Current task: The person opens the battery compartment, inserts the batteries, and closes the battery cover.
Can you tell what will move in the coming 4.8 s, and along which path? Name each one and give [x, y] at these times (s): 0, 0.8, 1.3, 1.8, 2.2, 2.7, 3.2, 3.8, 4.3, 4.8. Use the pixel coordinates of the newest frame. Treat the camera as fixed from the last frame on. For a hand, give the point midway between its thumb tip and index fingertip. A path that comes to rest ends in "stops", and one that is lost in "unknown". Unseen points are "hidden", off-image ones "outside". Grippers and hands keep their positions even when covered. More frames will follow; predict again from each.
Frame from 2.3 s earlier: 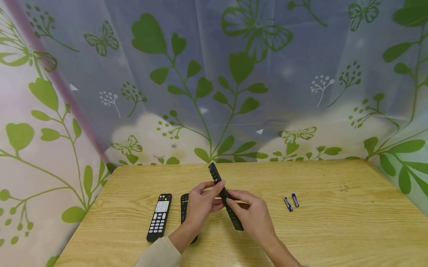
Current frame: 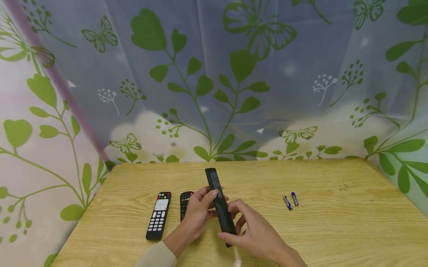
black battery cover: [227, 226] [226, 228] [226, 226] [228, 225] [238, 221] [282, 203] [318, 200] [320, 207] stops
right hand: [222, 217] [220, 223] [222, 214] [224, 214] [235, 207] [275, 190] [307, 187] [310, 196] stops

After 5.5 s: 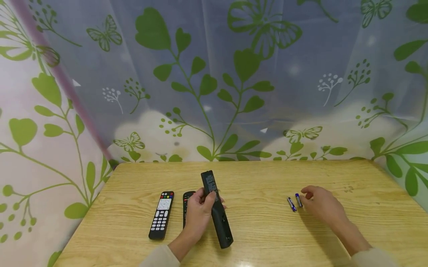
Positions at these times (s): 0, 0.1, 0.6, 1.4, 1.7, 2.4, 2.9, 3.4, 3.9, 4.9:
blue and silver battery: [298, 200] [298, 200] [298, 198] [290, 196] [265, 201] [226, 224] [223, 224] [225, 228] [228, 230] [226, 226]
right hand: [296, 192] [294, 193] [292, 194] [284, 190] [260, 194] [225, 216] [221, 220] [219, 231] [223, 228] [223, 226]

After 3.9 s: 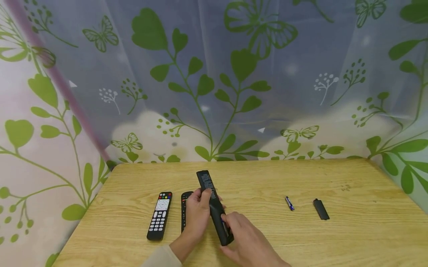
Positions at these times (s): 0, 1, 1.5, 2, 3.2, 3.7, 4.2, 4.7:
blue and silver battery: [290, 203] [290, 203] [289, 203] [289, 203] [266, 210] [242, 223] [231, 229] [229, 228]
right hand: [221, 228] [222, 226] [255, 201] [285, 199] [264, 209] [240, 220] [230, 226] [230, 225]

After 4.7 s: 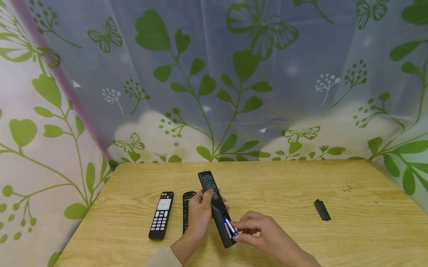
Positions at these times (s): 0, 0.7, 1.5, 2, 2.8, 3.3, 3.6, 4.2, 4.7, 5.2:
black battery cover: [322, 210] [322, 210] [322, 210] [322, 210] [322, 210] [322, 210] [322, 209] [297, 205] [252, 212] [232, 222]
right hand: [232, 225] [232, 225] [230, 223] [228, 224] [283, 196] [310, 194] [311, 198] [287, 195] [246, 201] [227, 212]

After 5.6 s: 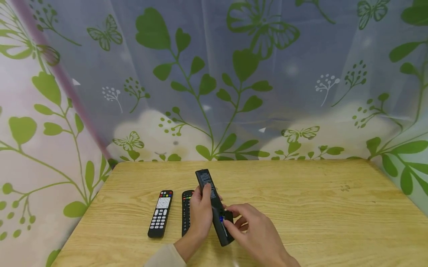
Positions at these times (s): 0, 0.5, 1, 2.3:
long black remote control: [215, 208] [215, 207] [215, 208] [229, 194]
right hand: [224, 211] [224, 210] [220, 214] [237, 204]

